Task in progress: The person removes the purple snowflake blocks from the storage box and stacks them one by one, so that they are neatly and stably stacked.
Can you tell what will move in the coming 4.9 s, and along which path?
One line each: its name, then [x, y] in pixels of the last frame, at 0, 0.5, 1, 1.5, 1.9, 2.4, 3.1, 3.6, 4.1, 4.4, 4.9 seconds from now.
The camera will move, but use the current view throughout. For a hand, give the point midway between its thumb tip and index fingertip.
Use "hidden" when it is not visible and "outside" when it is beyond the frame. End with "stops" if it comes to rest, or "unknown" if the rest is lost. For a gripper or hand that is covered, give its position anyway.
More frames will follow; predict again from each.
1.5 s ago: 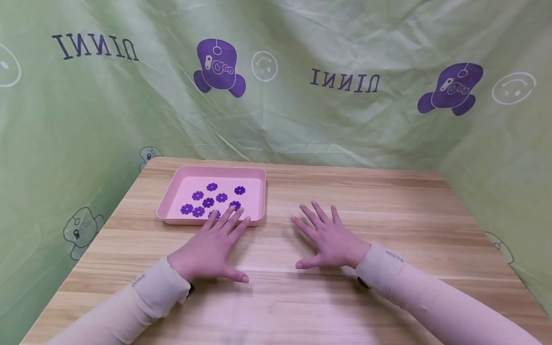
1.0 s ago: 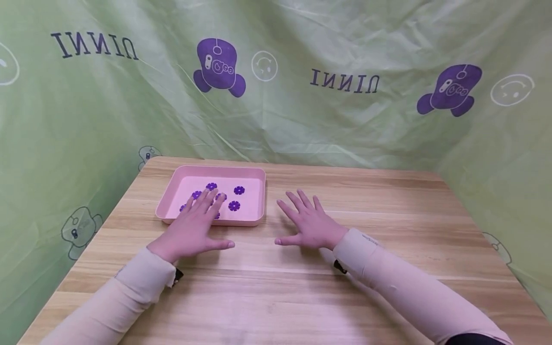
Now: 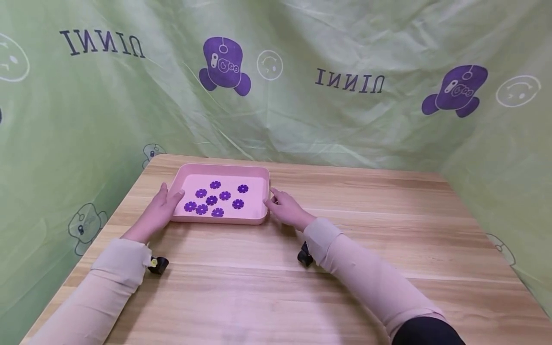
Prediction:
pink plastic storage tray: [217, 194] [229, 196] [259, 205] [277, 212] [285, 216] [288, 219] [292, 219] stops
purple snowflake block: [191, 206] [202, 209] [230, 219] [247, 226] [254, 230] [256, 231] [261, 232] stops
purple snowflake block: [201, 193] [211, 196] [239, 203] [255, 210] [262, 214] [265, 216] [269, 217] stops
purple snowflake block: [216, 185] [225, 187] [252, 195] [268, 201] [276, 205] [278, 206] [281, 207] stops
left hand: [170, 186] [179, 196] [210, 205] [227, 215] [235, 219] [236, 222] [240, 224] [241, 224] [243, 228] [245, 225] [254, 216]
right hand: [267, 194] [278, 199] [309, 210] [328, 220] [337, 225] [339, 228] [347, 229] [346, 222] [338, 226] stops

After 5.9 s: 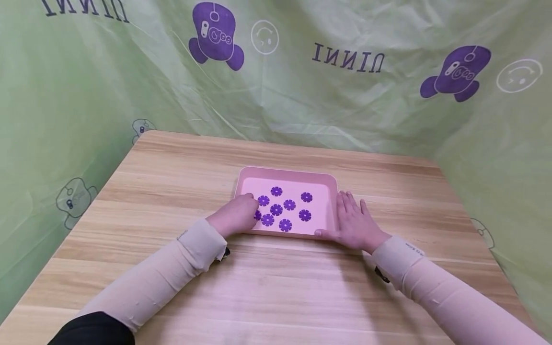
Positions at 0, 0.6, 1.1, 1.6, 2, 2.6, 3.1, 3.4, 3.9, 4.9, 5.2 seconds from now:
purple snowflake block: [256, 216] [256, 218] [256, 208] [236, 190] [214, 187] [192, 194] [186, 196] stops
left hand: [253, 219] [256, 218] [253, 205] [230, 187] [207, 185] [186, 191] [179, 194] [178, 195] [176, 196] [227, 177] [249, 174]

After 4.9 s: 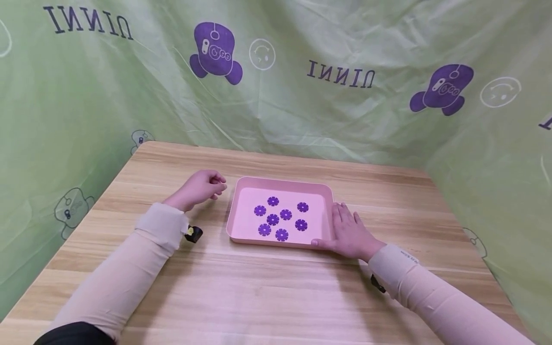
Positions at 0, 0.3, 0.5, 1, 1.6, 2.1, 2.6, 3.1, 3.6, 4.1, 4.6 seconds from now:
purple snowflake block: [260, 211] [260, 211] [260, 211] [260, 211] hidden hidden [259, 210] [255, 196] [244, 185] [229, 188] [204, 188]
left hand: [225, 185] [246, 183] [257, 188] [262, 205] [258, 209] [259, 211] [258, 205] [250, 195] [239, 184] [224, 187] [197, 188]

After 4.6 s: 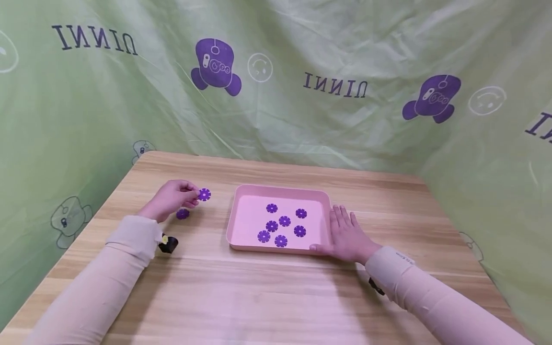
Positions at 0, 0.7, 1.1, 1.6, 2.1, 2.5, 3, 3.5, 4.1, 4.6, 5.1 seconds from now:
purple snowflake block: [204, 195] [182, 208] stops
left hand: [197, 195] [175, 207] [173, 211] [173, 211] [182, 210] [185, 216] [185, 215] [180, 196] [223, 183] [265, 188] [272, 204]

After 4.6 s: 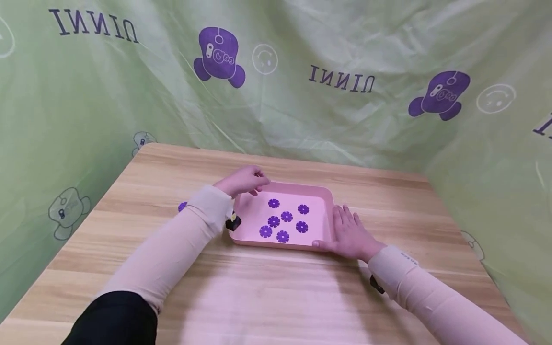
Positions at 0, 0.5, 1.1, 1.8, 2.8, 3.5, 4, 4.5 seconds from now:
purple snowflake block: [273, 203] [273, 203] [274, 203] [273, 205] [249, 187] [218, 183] [195, 184] [186, 196]
left hand: [268, 183] [274, 199] [274, 204] [269, 203] [246, 184] [213, 179] [191, 183] [179, 193]

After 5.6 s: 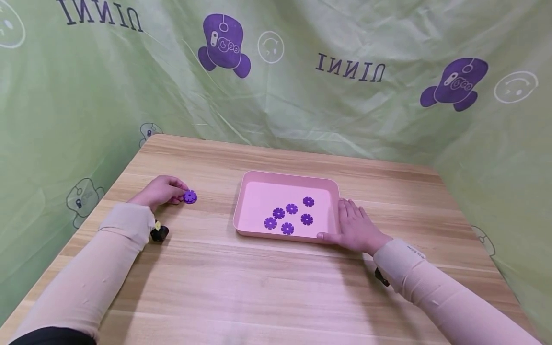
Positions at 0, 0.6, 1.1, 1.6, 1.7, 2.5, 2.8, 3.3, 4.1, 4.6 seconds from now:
left hand: [184, 193] [185, 194] [183, 194] [186, 194] [189, 194] [194, 200] [194, 199] [193, 187] [252, 181] [272, 211]

